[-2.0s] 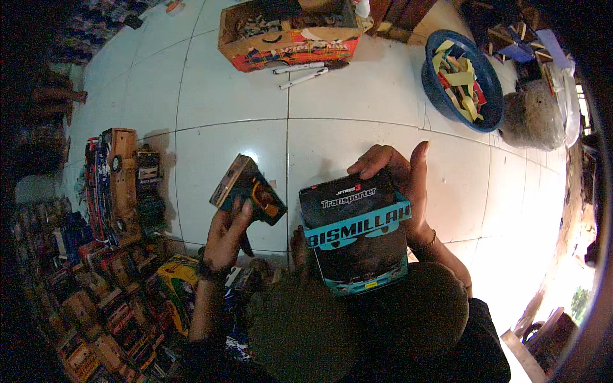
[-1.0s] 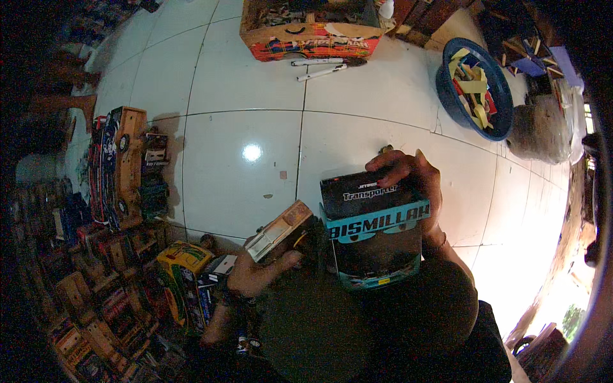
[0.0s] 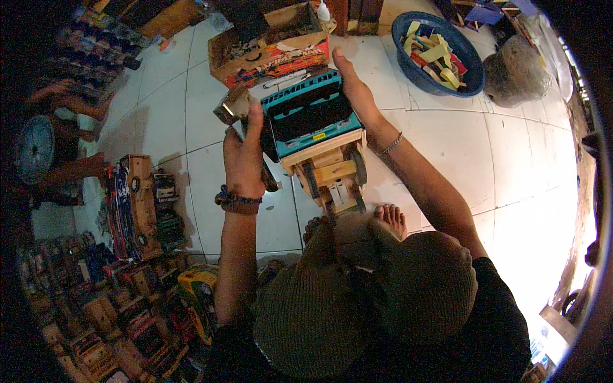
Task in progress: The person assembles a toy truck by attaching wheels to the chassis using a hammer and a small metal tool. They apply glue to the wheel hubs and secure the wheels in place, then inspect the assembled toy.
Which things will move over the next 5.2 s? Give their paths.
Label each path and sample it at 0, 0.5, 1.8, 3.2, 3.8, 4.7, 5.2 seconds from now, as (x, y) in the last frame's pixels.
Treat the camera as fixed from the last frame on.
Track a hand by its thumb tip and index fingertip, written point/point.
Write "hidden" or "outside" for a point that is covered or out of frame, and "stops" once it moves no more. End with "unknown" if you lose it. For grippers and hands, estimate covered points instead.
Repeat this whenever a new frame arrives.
teal and black toy bus: (318, 134) (312, 129) (347, 225) (349, 219) (347, 216) (347, 216) (352, 214)
metal staple gun: (239, 113) (234, 101) (283, 235) (310, 234) (303, 238) (307, 234) (306, 223)
left hand: (255, 108)/(259, 116) (254, 90)/(259, 102) (278, 255)/(279, 236) (318, 247)/(310, 224) (304, 263)/(300, 239) (299, 259)/(297, 254) (297, 250)/(298, 260)
right hand: (344, 47)/(315, 75) (325, 48)/(309, 70) (400, 141)/(368, 193) (408, 151)/(377, 193) (414, 149)/(377, 191) (412, 149)/(377, 194) (415, 139)/(381, 181)

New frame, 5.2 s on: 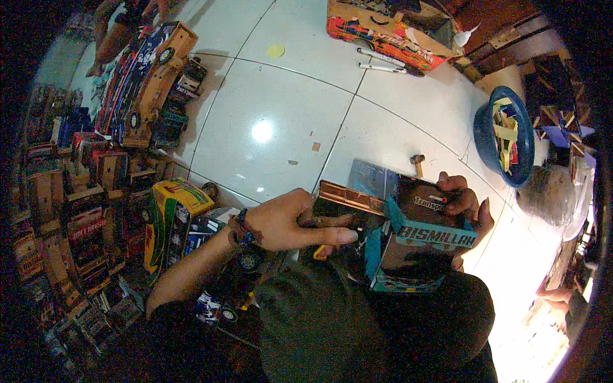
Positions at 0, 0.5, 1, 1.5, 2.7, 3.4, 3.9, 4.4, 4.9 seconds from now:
teal and black toy bus: (410, 228) (411, 225) (410, 225) (414, 226) (341, 181) (385, 175) stops
metal staple gun: (349, 207) (352, 202) (354, 207) (253, 143) hidden (250, 159) stops
wooden-handled hammer: (419, 168) (419, 168) (419, 168) (419, 168) (419, 168) (419, 168) (436, 179) stops
left hand: (347, 237)/(326, 242) (367, 228)/(354, 226) (360, 225)/(346, 214) (280, 156)/(262, 143) (259, 152)/(253, 113) (342, 122)/(330, 96) (408, 35)/(410, 24) (401, 24)/(401, 21) (411, 32)/(410, 23)
right hand: (489, 201)/(449, 215) (491, 203)/(449, 214) (491, 204)/(451, 215) (482, 198)/(440, 202) (396, 192)/(395, 188) (441, 195)/(445, 188) (425, 198)/(429, 194) stops

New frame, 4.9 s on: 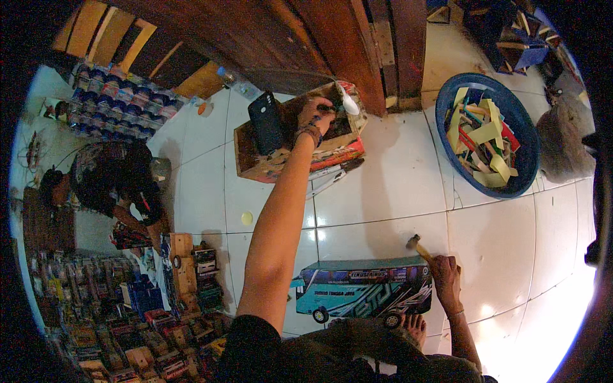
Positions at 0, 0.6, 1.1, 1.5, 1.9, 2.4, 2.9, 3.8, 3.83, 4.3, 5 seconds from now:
wooden-handled hammer: (424, 254) (425, 265) (313, 313) (310, 320) (300, 309) (310, 312) (314, 312) (287, 306) stops
small wooden block: hidden (326, 229) (329, 291) (331, 324) (314, 311) (301, 281) stops
left hand: (332, 116)/(326, 107) (314, 233)/(323, 220) (323, 319)/(328, 306) (327, 327)/(329, 317) (306, 307)/(307, 298) (299, 283)/(298, 278) stops
right hand: (434, 271)/(435, 262) (444, 253)/(444, 250) (335, 313)/(343, 300) (342, 318)/(346, 312) (332, 306)/(334, 296) (350, 304)/(353, 295) (350, 306)/(353, 298) (352, 300)/(348, 276) (352, 299)/(346, 275) (357, 290)/(329, 277) (356, 297)/(332, 281)

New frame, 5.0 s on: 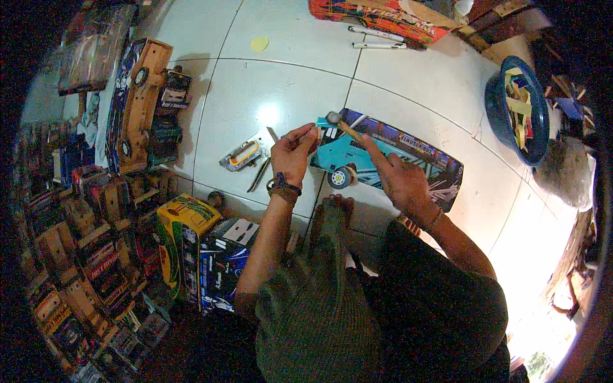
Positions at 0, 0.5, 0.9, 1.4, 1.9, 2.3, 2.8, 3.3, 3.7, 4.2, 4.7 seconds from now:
metal staple gun: (247, 153) (247, 153) (247, 153) (247, 153) (259, 149) (258, 148) (255, 145) (277, 133) (285, 124) (288, 122) (289, 117)
wooden-handled hammer: (355, 135) (357, 132) (352, 134) (345, 95) (310, 95) (299, 105) (305, 98) (311, 92) (308, 91) (293, 103) (296, 100)
left hand: (313, 131)/(312, 127) (314, 130)/(312, 127) (314, 131)/(311, 126) (310, 130)/(306, 122) (258, 163)/(252, 150) (264, 182)/(259, 152) (254, 167)/(244, 149) (271, 146)/(259, 135) (279, 136)/(265, 120) (279, 133)/(261, 116) (279, 129)/(259, 114)
right hand: (383, 171)/(371, 140) (386, 168)/(368, 137) (384, 168)/(366, 138) (356, 129)/(361, 108) (316, 139)/(334, 114) (315, 141)/(330, 121) (313, 138)/(331, 120) (327, 127)/(334, 115) (326, 118)/(334, 111) (321, 124)/(325, 118) (323, 125)/(326, 119)

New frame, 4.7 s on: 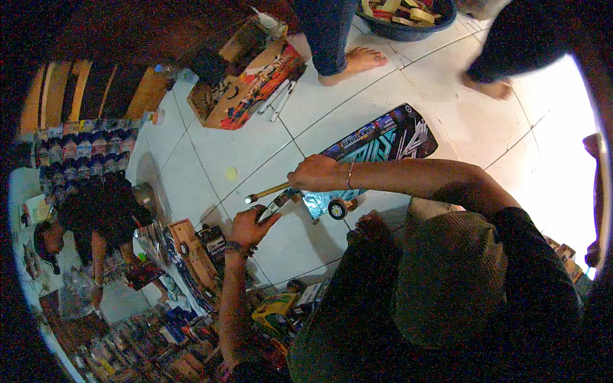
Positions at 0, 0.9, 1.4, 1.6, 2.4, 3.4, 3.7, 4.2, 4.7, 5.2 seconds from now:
teal and black toy bus: (369, 153) (369, 158) (369, 159) (370, 159) (371, 161) (373, 164) (373, 164) (368, 172) (359, 142) (369, 135)
metal staple gun: (275, 205) (278, 199) (280, 202) (280, 202) (280, 199) (280, 199) (267, 216) (272, 234) (270, 232) (269, 230)
wooden-handled hammer: (271, 191) (274, 186) (275, 187) (276, 188) (275, 189) (275, 189) (276, 187) (399, 81) (417, 69) (442, 79)
left hand: (279, 216)/(263, 217) (278, 212)/(264, 205) (280, 210)/(266, 202) (280, 211)/(267, 204) (280, 211)/(267, 202) (281, 208)/(269, 199) (267, 229)/(259, 216) (283, 219)/(277, 224) (287, 178)/(298, 178) (321, 197)/(307, 170)
right hand: (301, 188)/(301, 181) (303, 184)/(303, 176) (305, 185)/(304, 177) (306, 185)/(306, 177) (306, 187)/(304, 180) (307, 187)/(306, 179) (304, 189)/(304, 181) (411, 98)/(416, 97) (422, 92)/(416, 90) (436, 90)/(434, 92)

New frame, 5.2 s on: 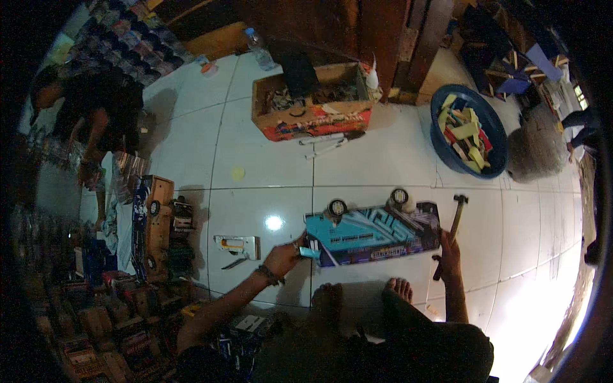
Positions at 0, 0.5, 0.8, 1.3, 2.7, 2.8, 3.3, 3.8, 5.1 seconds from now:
teal and black toy bus: (372, 234) (368, 246) stops
wooden-handled hammer: (454, 227) (449, 235) (448, 238) (449, 235) (348, 237) (343, 238) (365, 236) (384, 245) (335, 270)
small wooden block: hidden hidden hidden (260, 129) hidden hidden hidden (295, 257) (300, 260)
left hand: (302, 256)/(305, 228) (268, 151)/(268, 144) (274, 110)/(270, 104) (248, 117)/(249, 118) (337, 255)/(339, 259) (338, 255)/(340, 259) (333, 256)/(332, 254) (292, 258)/(293, 254) (298, 260)/(297, 257)
right hand: (444, 233)/(441, 230) (440, 241)/(436, 241) (439, 246)/(435, 245) (439, 244)/(434, 241) (357, 262)/(363, 252) (355, 262)/(361, 254) (360, 264)/(364, 253) (378, 269)/(379, 267) (361, 288)/(350, 267)

